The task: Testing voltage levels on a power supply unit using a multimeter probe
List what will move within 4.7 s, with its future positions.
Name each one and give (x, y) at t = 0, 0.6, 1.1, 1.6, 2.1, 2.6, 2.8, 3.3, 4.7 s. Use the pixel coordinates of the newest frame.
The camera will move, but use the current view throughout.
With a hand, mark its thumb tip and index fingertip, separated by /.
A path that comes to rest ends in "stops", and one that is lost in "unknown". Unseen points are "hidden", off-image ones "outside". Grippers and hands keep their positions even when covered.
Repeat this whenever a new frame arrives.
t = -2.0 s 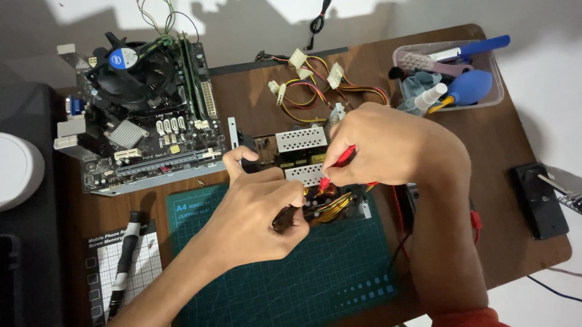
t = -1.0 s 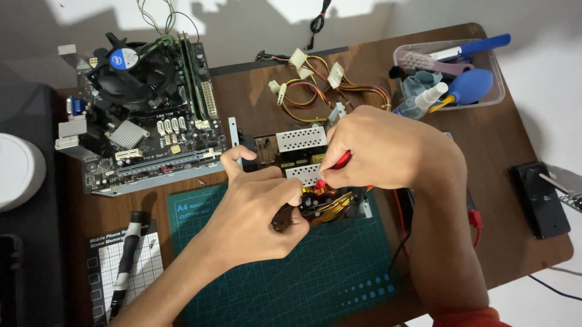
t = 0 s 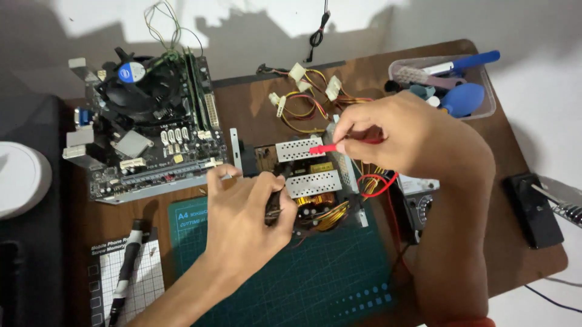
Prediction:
red multimeter probe: (342, 145) (331, 142) (322, 152) (318, 153) (326, 151) (318, 159) (314, 159) (312, 160) (318, 147)
black multimeter probe: (274, 198) (276, 179) (276, 176) (279, 176) (284, 179) (281, 182) (280, 182) (280, 182) (279, 174)
left hand: (280, 188)/(279, 193) (282, 191)/(283, 181) (283, 186)/(282, 190) (283, 185)/(281, 197) (284, 186)/(284, 202) (277, 190)/(273, 216) (277, 189)/(274, 213) (278, 190)/(275, 212) (279, 181)/(278, 197)
right hand: (343, 151)/(339, 152) (349, 134)/(326, 145) (356, 157)/(370, 151) (344, 146)/(306, 152) (351, 149)/(312, 159) (339, 154)/(352, 170) (341, 158)/(350, 162) (348, 161)/(346, 161) (321, 148)/(345, 164)

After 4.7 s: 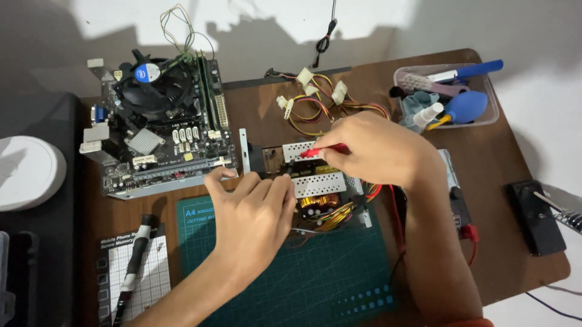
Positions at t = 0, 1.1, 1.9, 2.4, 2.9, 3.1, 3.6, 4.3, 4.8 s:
right hand: (326, 150)/(350, 166) (329, 153)/(329, 169) (338, 149)/(308, 149) (337, 150)/(309, 154) (337, 150)/(328, 170) (354, 145)/(314, 151) (350, 149)/(304, 150) (349, 149)/(309, 146) (349, 149)/(310, 144)

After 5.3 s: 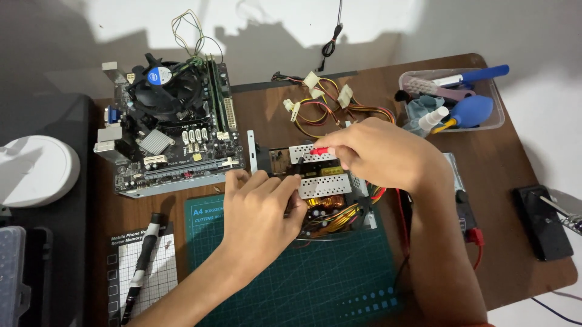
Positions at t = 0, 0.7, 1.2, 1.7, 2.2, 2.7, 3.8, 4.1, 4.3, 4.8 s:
left hand: (290, 189)/(295, 192) (293, 189)/(297, 185) (295, 190)/(297, 181) (296, 190)/(298, 184) (301, 188)/(300, 181) (296, 188)/(299, 182) (298, 186)/(298, 184) (298, 186)/(297, 189) (298, 185)/(296, 190) (296, 190)/(299, 185)
right hand: (349, 147)/(317, 148) (355, 150)/(314, 147) (353, 143)/(325, 144) (350, 147)/(318, 147) (348, 148)/(319, 146) (355, 150)/(315, 149) (343, 149)/(311, 146) (349, 149)/(319, 158) (339, 149)/(314, 152) (334, 151)/(314, 149)

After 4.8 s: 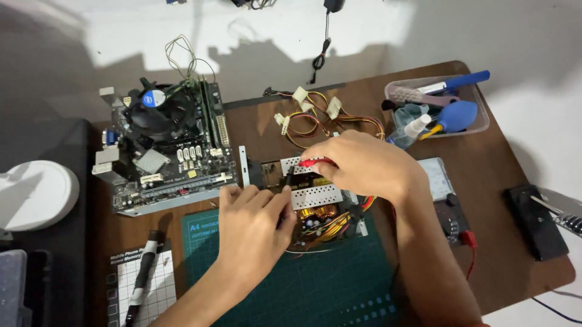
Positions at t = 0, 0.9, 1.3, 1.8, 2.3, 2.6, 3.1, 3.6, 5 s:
right hand: (321, 163)/(303, 162) (326, 160)/(308, 162) (320, 162)/(304, 165) (326, 161)/(306, 170) (324, 162)/(302, 167) (325, 162)/(309, 172) (326, 159)/(308, 159) (322, 163)/(306, 170) (326, 160)/(307, 161)

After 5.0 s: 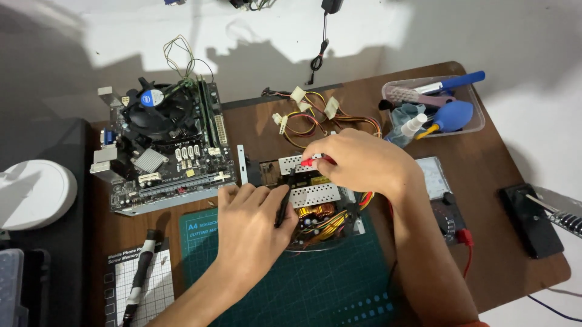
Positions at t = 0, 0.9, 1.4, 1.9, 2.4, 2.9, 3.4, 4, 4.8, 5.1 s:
left hand: (287, 200)/(287, 190) (288, 200)/(288, 190) (289, 201)/(287, 189) (294, 203)/(290, 190) (290, 201)/(286, 189) (288, 199)/(284, 197) (289, 199)/(284, 199) (290, 198)/(284, 195) (289, 201)/(283, 200) (287, 200)/(287, 178)

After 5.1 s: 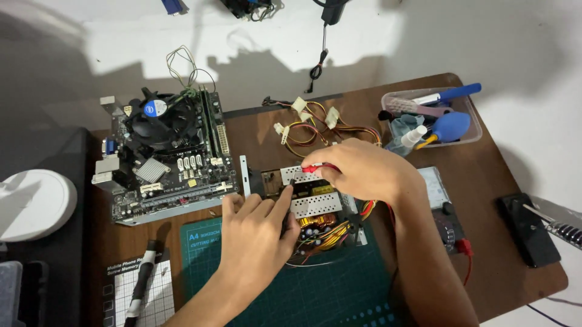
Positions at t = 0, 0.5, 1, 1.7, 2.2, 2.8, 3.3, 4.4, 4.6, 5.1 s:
red multimeter probe: (316, 168) (316, 173) (313, 172) (312, 172) (308, 173) (305, 174) (305, 174) (313, 170) stops
left hand: (290, 212)/(291, 189) (290, 210)/(292, 195) (288, 209)/(289, 206) (288, 210)/(287, 212) (288, 212)/(288, 191) (287, 213)/(288, 188) (288, 213)/(288, 185) (288, 209)/(288, 190) stops
right hand: (324, 167)/(304, 165) (321, 174)/(302, 174) (318, 173)/(304, 175) (318, 172)/(299, 172) (318, 172)/(297, 173) (315, 173)/(293, 174) (315, 173)/(296, 175) (317, 173)/(307, 174) (317, 173)/(306, 174) (314, 175)/(302, 178)

